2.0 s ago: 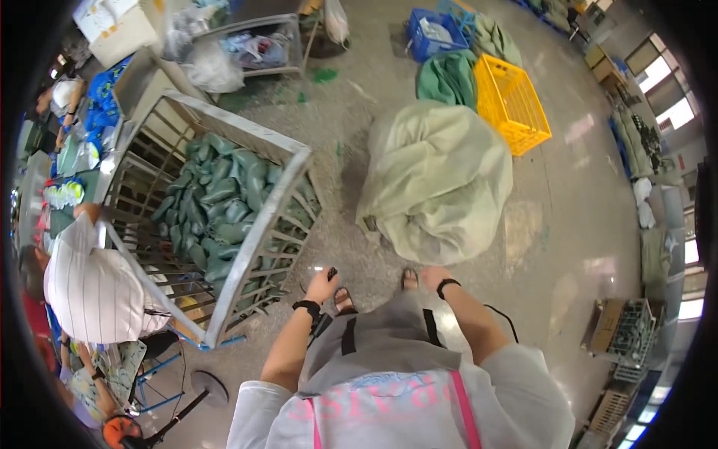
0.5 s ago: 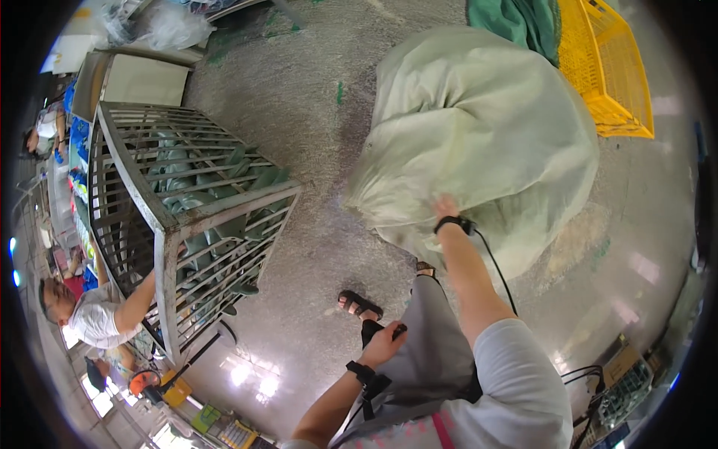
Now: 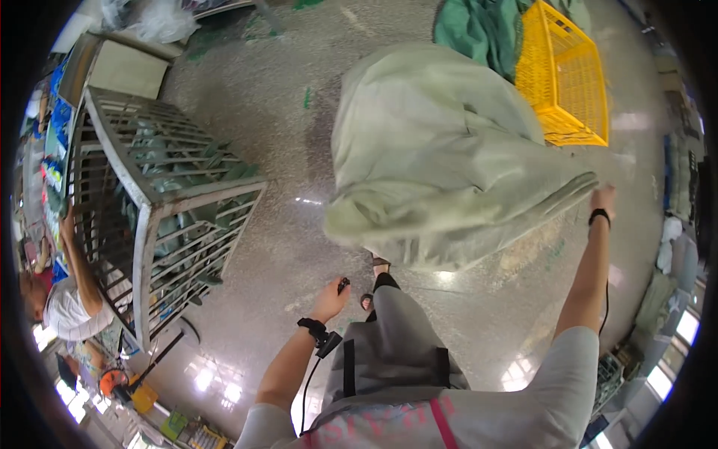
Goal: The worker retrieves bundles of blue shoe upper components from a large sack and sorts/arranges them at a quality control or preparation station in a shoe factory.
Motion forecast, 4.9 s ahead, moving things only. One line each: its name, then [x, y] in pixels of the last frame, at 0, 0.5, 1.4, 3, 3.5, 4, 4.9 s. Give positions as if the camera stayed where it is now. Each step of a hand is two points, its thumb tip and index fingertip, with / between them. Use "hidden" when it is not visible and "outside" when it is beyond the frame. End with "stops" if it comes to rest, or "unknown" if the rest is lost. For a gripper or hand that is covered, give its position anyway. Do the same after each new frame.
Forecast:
large pale green woven sack: [443, 163] [437, 155] [469, 106] [456, 131] [506, 145] [521, 174] [539, 147]
black tie cord: [342, 285] [363, 303] [344, 199] [357, 191] [361, 200] [377, 203] [348, 204]
left hand: [350, 289]/[346, 282] [367, 308]/[367, 294] [346, 165]/[348, 165] [364, 168]/[367, 159] [371, 186]/[374, 178] [384, 179]/[381, 171] [364, 197]/[379, 193]
right hand: [591, 189]/[600, 184] [448, 243]/[444, 235] [485, 139]/[482, 132] [469, 274]/[470, 269] [522, 271]/[511, 265] [486, 338]/[478, 329] [443, 241]/[440, 249]

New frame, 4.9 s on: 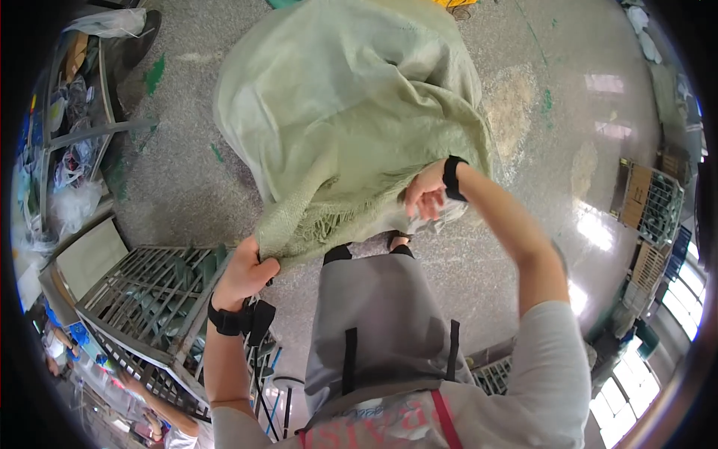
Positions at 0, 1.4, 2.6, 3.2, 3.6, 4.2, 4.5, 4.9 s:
large pale green woven sack: [353, 118] [413, 132] [382, 133] [364, 145] [405, 145] [360, 144] [335, 142] [326, 147]
large bundle of blue shoe uppers: hidden hidden [425, 205] [416, 219] [341, 248] [236, 274] [234, 262] [230, 254]
black tie cord: [269, 280] [251, 217] hidden hidden [277, 277] [170, 341] [162, 311] [171, 295]
left hand: [278, 261]/[292, 241] [251, 188]/[253, 188] [361, 251]/[365, 244] [387, 235]/[384, 214] [302, 265]/[286, 265] [188, 321]/[172, 323] [177, 292]/[165, 295] [183, 280]/[175, 284]
right hand: [412, 208]/[416, 216] [401, 161]/[405, 158] [421, 226]/[416, 219] [429, 230]/[426, 219] [407, 200]/[407, 192] [379, 191]/[373, 178] [351, 199]/[347, 186] [337, 214]/[334, 196]

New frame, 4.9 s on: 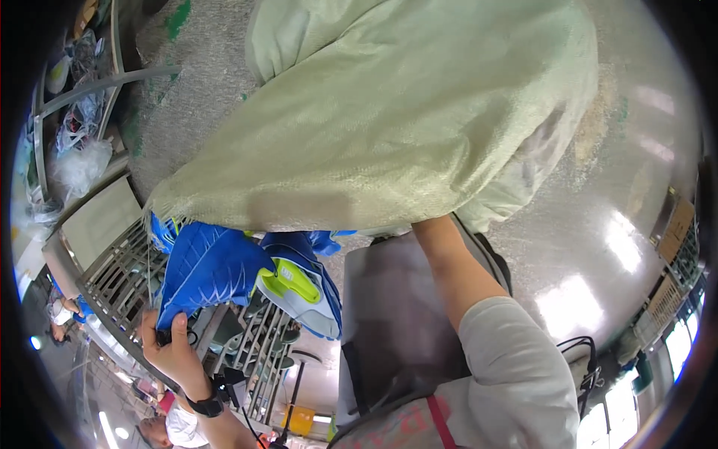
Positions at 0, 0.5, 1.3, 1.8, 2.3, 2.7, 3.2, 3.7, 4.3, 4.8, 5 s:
large bundle of blue shoe uppers: [247, 269] [249, 320] outside outside outside [94, 368] hidden hidden hidden hidden hidden
black tie cord: [165, 335] [216, 356] hidden hidden hidden hidden hidden hidden hidden hidden hidden
left hand: [179, 314]/[170, 315] [238, 344]/[213, 335] outside unknown
right hand: [391, 200]/[389, 177] [451, 239]/[441, 211] unknown

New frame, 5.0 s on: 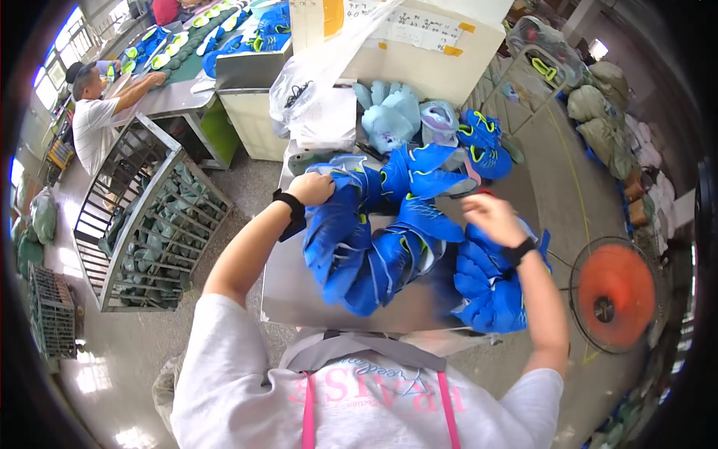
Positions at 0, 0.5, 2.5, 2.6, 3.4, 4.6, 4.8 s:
large bundle of blue shoe uppers: [376, 230] [375, 273] [376, 239] [374, 236] [367, 237] [374, 245] [376, 253]
black tie cord: hidden [280, 278] hidden hidden [370, 199] [369, 199] [383, 196]
left hand: [332, 189]/[327, 187] [278, 266]/[273, 251] [371, 195]/[370, 179] [370, 199]/[369, 185] [352, 207]/[360, 204] [354, 203]/[342, 196] [360, 192]/[356, 194]
right hand: [474, 214]/[471, 204] [353, 224]/[349, 239] [378, 180]/[375, 165] [375, 183]/[372, 167] [380, 207]/[379, 203] [410, 205]/[419, 209] [432, 206]/[443, 215]

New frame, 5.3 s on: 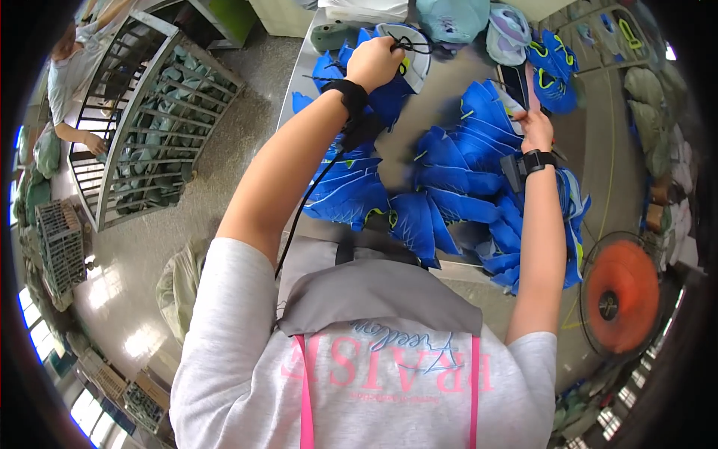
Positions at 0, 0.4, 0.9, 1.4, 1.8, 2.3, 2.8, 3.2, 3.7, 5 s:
large bundle of blue shoe uppers: [404, 163] [401, 165] [394, 149] [362, 119] stops
nested stack of blue shoe uppers: hidden hidden hidden [476, 174] [461, 176] [467, 170] [458, 174] [462, 163] [551, 139] outside
black tie cord: [409, 46] [436, 24] [420, 66] [279, 65] [317, 159] [360, 257] [395, 212] [445, 144] [530, 16] hidden
left hand: [403, 52]/[395, 53] [425, 22]/[426, 16] [393, 93]/[393, 76] [276, 40]/[286, 32] [393, 230]/[414, 209] [351, 247]/[351, 245] [493, 96]/[523, 91] [474, 120]/[480, 123] [518, 69]/[568, 66] outside
right hand: [526, 108]/[526, 102] [407, 69]/[406, 59] [479, 18]/[454, 50] [360, 253]/[355, 218] [417, 250]/[440, 222] [470, 239]/[470, 205] [430, 248]/[469, 237] [441, 226]/[450, 212] [459, 234]/[510, 218] [169, 40]/outside

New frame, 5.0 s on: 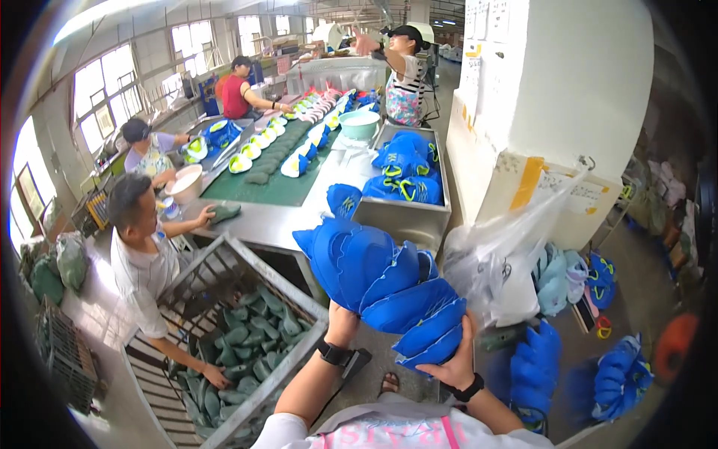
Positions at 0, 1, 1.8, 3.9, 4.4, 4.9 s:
nested stack of blue shoe uppers: [384, 281] [371, 137] [359, 162] [360, 153] [359, 159] [361, 140]
left hand: [356, 290]/[358, 277] [338, 138]/[344, 139] [347, 162]/[345, 164] [375, 176]/[375, 169] [370, 184]/[369, 176] [418, 186]/[421, 183]
right hand: [418, 367]/[465, 316] [383, 178]/[410, 149] [371, 182]/[382, 167] [413, 222]/[411, 222] [416, 223]/[415, 220] [404, 219]/[410, 198]

